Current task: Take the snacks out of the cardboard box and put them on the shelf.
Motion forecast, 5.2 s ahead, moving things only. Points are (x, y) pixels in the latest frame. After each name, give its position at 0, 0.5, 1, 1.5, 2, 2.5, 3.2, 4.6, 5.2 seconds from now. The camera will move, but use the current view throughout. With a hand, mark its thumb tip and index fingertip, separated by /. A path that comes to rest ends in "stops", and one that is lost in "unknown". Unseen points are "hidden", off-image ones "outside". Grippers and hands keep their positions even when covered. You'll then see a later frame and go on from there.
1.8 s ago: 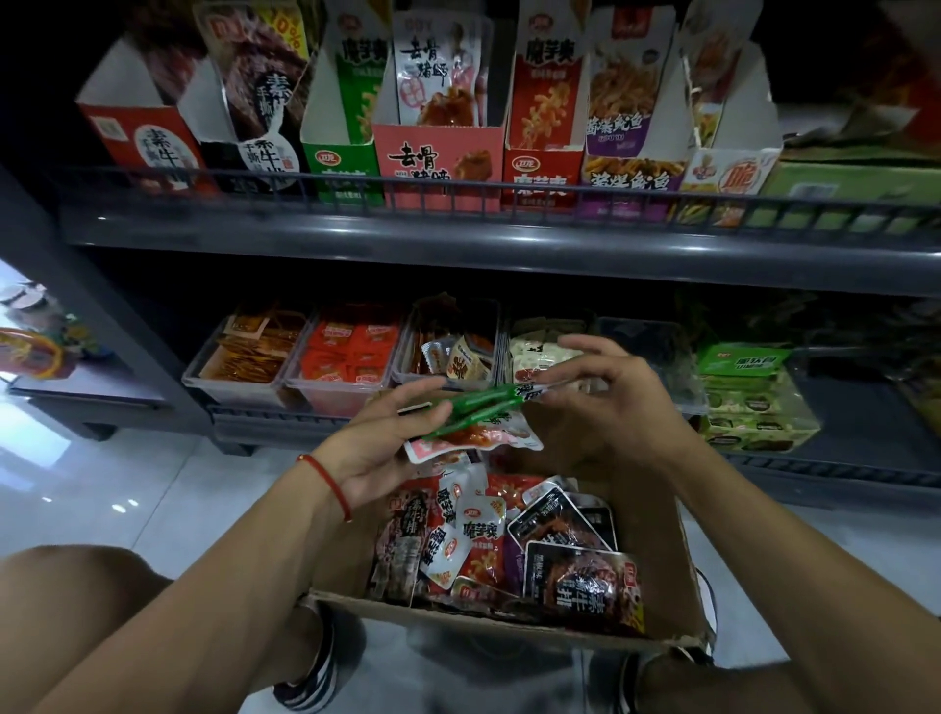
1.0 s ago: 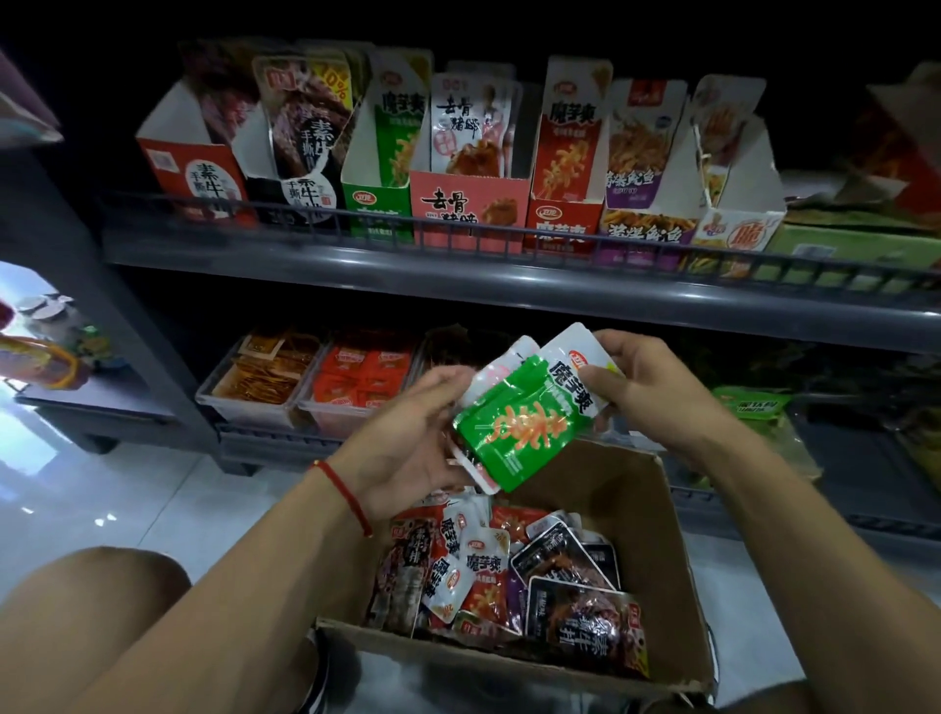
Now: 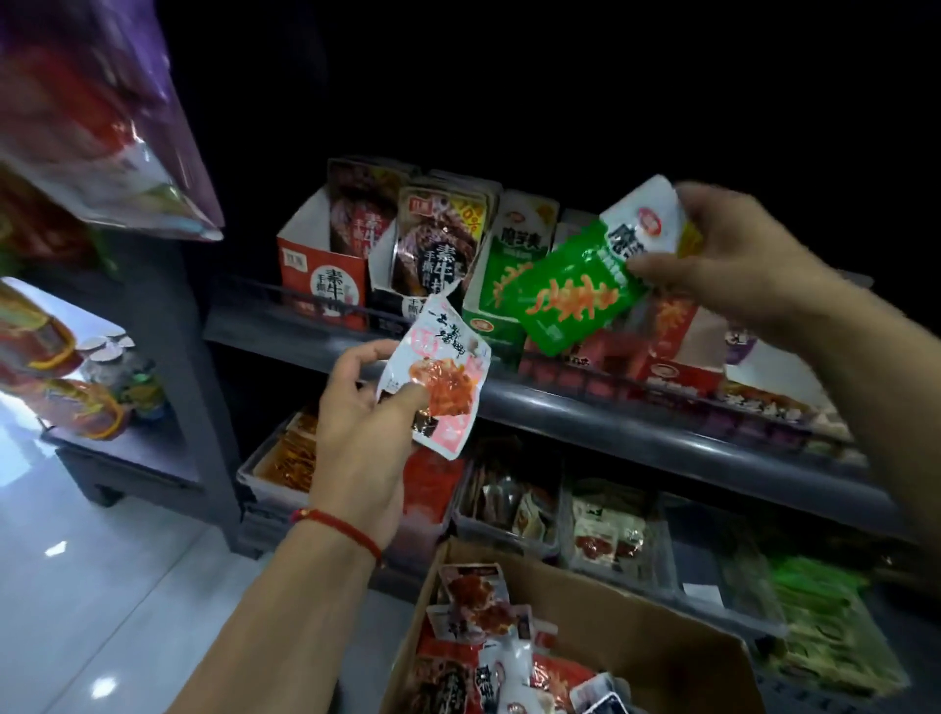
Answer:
green konjac snack packets: (591, 274) (524, 214) (510, 265) stops
white and pink pork trotter packet: (437, 378) (425, 360) (431, 365) (444, 357) (512, 381) (645, 230) (584, 283) stops
left hand: (431, 394)/(416, 350) (417, 366)/(400, 330) (422, 368)/(407, 332) (432, 376)/(418, 332) (483, 401)/(478, 364) (465, 389)/(467, 365) (445, 385)/(448, 360) outside outside/(582, 617)
right hand: (624, 264)/(627, 228) (541, 184)/(559, 164) (518, 239)/(528, 211) (519, 213)/(532, 185) (538, 346)/(538, 313) (683, 170)/(678, 163) (582, 251)/(600, 225) outside/(634, 679) outside/(643, 713)

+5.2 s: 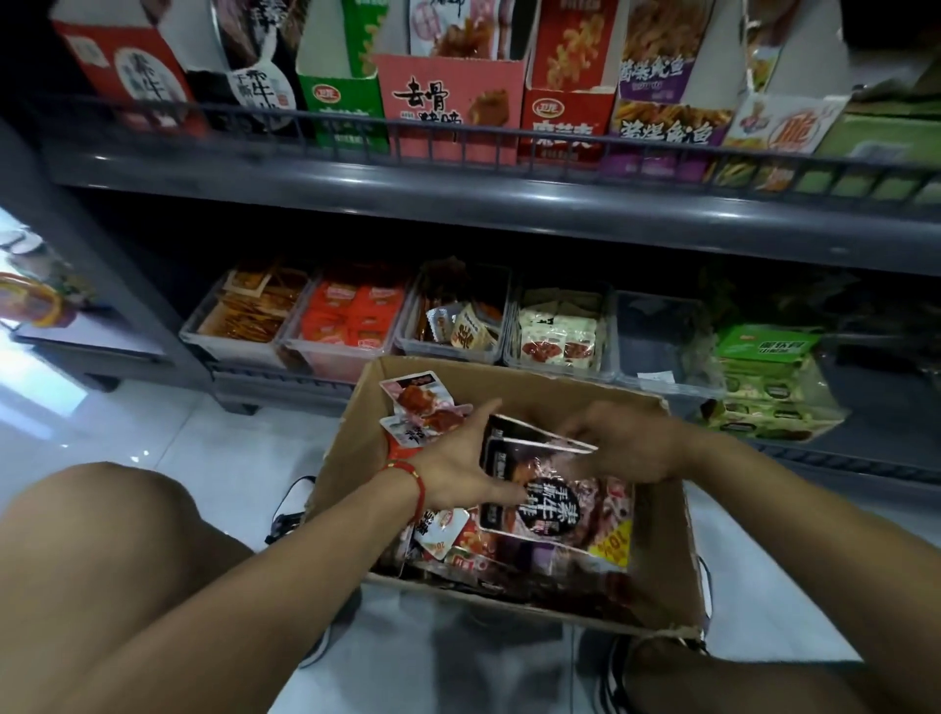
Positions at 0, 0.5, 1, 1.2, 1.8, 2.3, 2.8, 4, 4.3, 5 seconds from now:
stack of black vegetarian steak packets: (556, 501) (522, 384) (521, 335) (502, 292) (377, 149) outside outside (244, 1) outside outside
left hand: (525, 493)/(507, 400) (488, 378)/(483, 354) (477, 352)/(472, 314) (460, 311)/(451, 268) (339, 195)/(313, 137) (169, 54)/(200, 78) (146, 110)/(147, 99) (195, 130)/(181, 112) (345, 228)/(345, 216) (424, 426)/(474, 394)
right hand: (554, 467)/(555, 463) (566, 397)/(562, 363) (584, 340)/(561, 308) (567, 291)/(540, 274) (438, 134)/(419, 91) outside outside outside (351, 96)/(341, 76) (542, 443)/(549, 442)

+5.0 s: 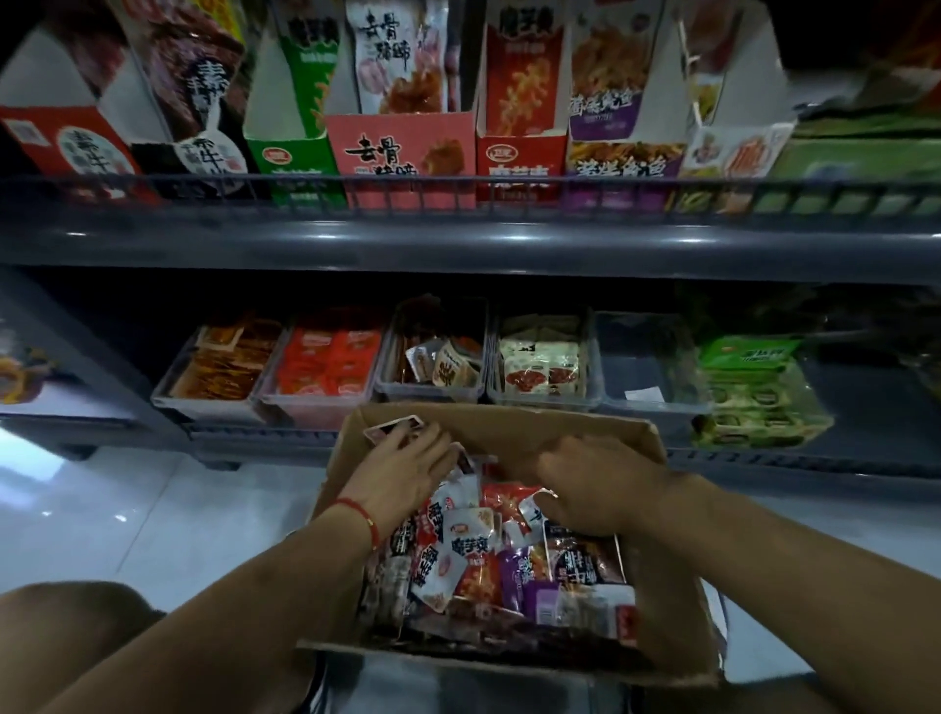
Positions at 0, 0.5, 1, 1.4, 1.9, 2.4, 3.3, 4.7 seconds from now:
bunch of white and pink pork trotter packets: (400, 434) (399, 436) (441, 469) (473, 429) (477, 399) (486, 424) (516, 385) (382, 44)
left hand: (412, 473)/(460, 434) (400, 466)/(437, 424) (397, 483)/(427, 440) (449, 446)/(444, 420) (425, 384)/(427, 366) (467, 404)/(449, 386) (487, 432)/(499, 355) (272, 234)/(244, 188)
right hand: (531, 486)/(539, 483) (524, 484)/(526, 477) (515, 492)/(524, 487) (484, 419)/(504, 369) (502, 394)/(522, 355) (488, 438)/(498, 359) (541, 356)/(556, 350) (388, 56)/outside

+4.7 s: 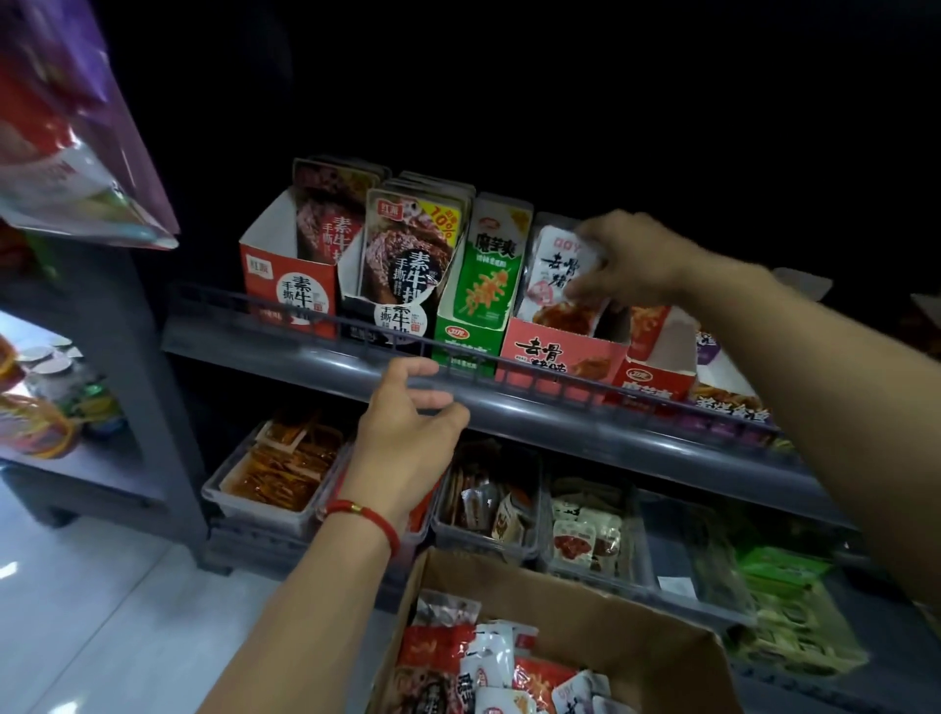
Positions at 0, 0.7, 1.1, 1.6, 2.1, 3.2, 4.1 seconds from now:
bunch of red konjac snack packets: outside outside outside outside outside (600, 616) (646, 519)
left hand: (457, 404)/(443, 362) (476, 414)/(462, 370) (480, 421)/(470, 377) (539, 615)/(546, 590) outside/(522, 694) (598, 645)/(602, 597) (614, 570)/(612, 528)
right hand: (568, 289)/(575, 243) (580, 313)/(578, 233) (567, 308)/(580, 227) (603, 549)/(593, 542) (597, 708)/(596, 690) (596, 627)/(576, 595) (673, 509)/(683, 473)

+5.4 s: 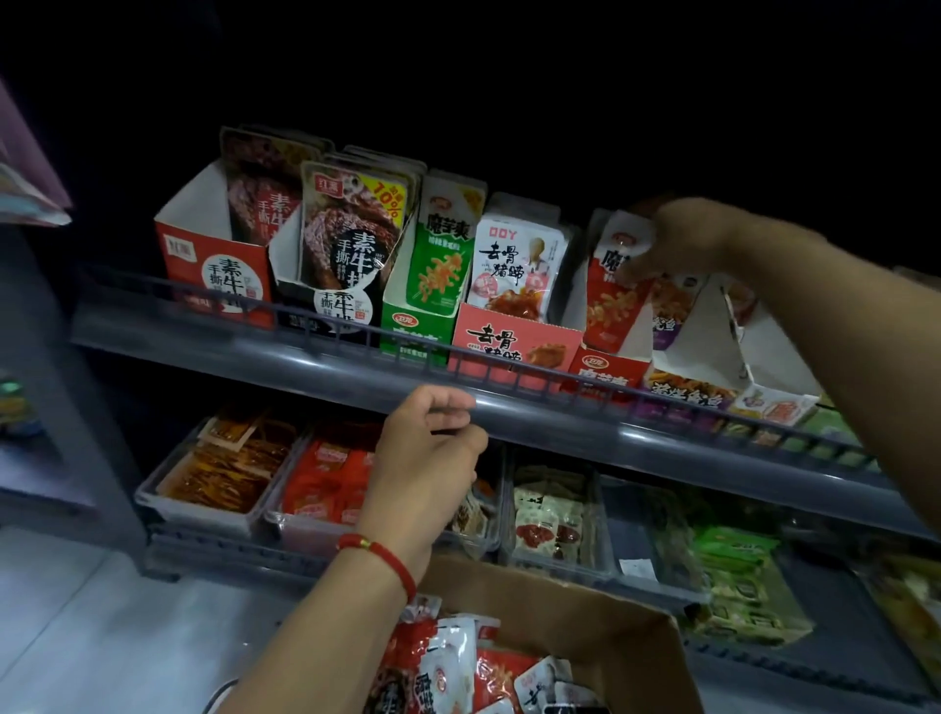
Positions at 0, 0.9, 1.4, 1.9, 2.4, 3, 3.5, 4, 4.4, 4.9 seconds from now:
pair of black vegetarian steak packets: hidden hidden outside outside outside (567, 615) (614, 617) (592, 546) (492, 417) (348, 125)
left hand: (475, 432)/(478, 401) (490, 470)/(498, 446) (506, 633)/(520, 606) outside outside (529, 578)/(555, 586) (591, 651)/(599, 554) (539, 610)/(547, 542) (435, 475)/(442, 415) (247, 342)/(221, 321)
right hand: (619, 276)/(625, 225) (661, 273)/(663, 232) outside/(564, 711) outside (619, 670)/(599, 648) outside/(562, 629) (627, 592)/(633, 528) (624, 543)/(619, 505) (524, 435)/(508, 360) (365, 132)/(370, 63)

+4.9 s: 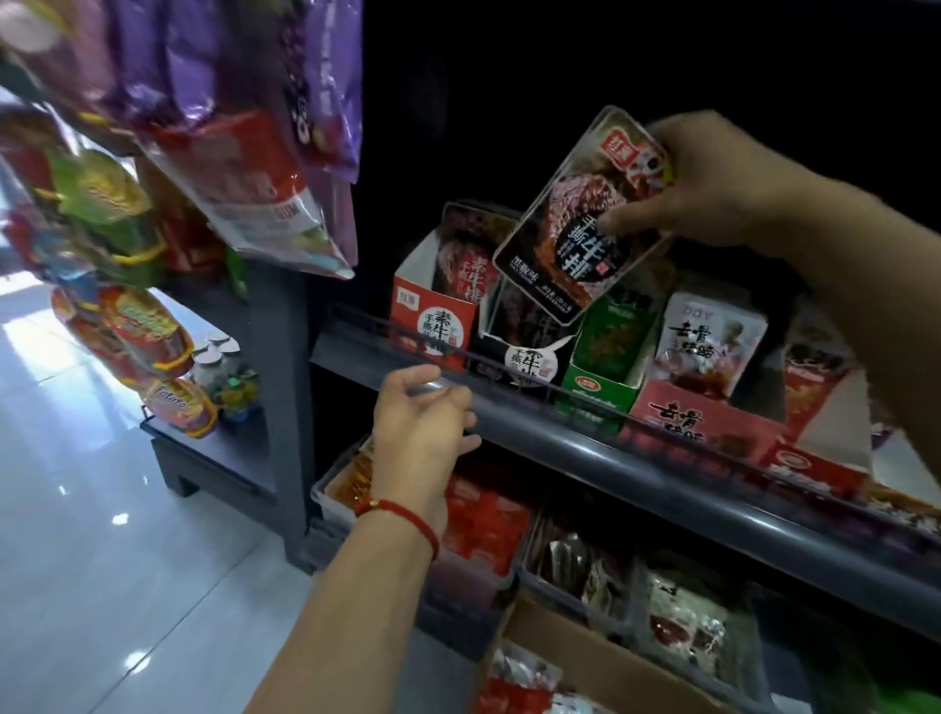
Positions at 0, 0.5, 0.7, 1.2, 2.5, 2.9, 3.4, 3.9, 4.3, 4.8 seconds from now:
pair of black vegetarian steak packets: (585, 215) (536, 294) stops
single red konjac snack packet: hidden hidden hidden hidden outside outside (736, 682) outside outside (875, 549)
single black vegetarian steak packet: hidden hidden hidden hidden hidden outside outside outside outside (666, 582)
left hand: (464, 387)/(446, 366) (467, 390)/(445, 370) (471, 391)/(449, 371) (538, 438)/(536, 420) outside outside outside/(672, 713) (661, 652)/(631, 596) outside/(703, 602) (670, 532)/(684, 510)
right hand: (600, 221)/(609, 163) (545, 297)/(553, 227) (564, 274)/(571, 230) (622, 332)/(617, 307) outside outside/(682, 653) (735, 706)/(764, 664) outside/(704, 685) outside/(758, 589) outside

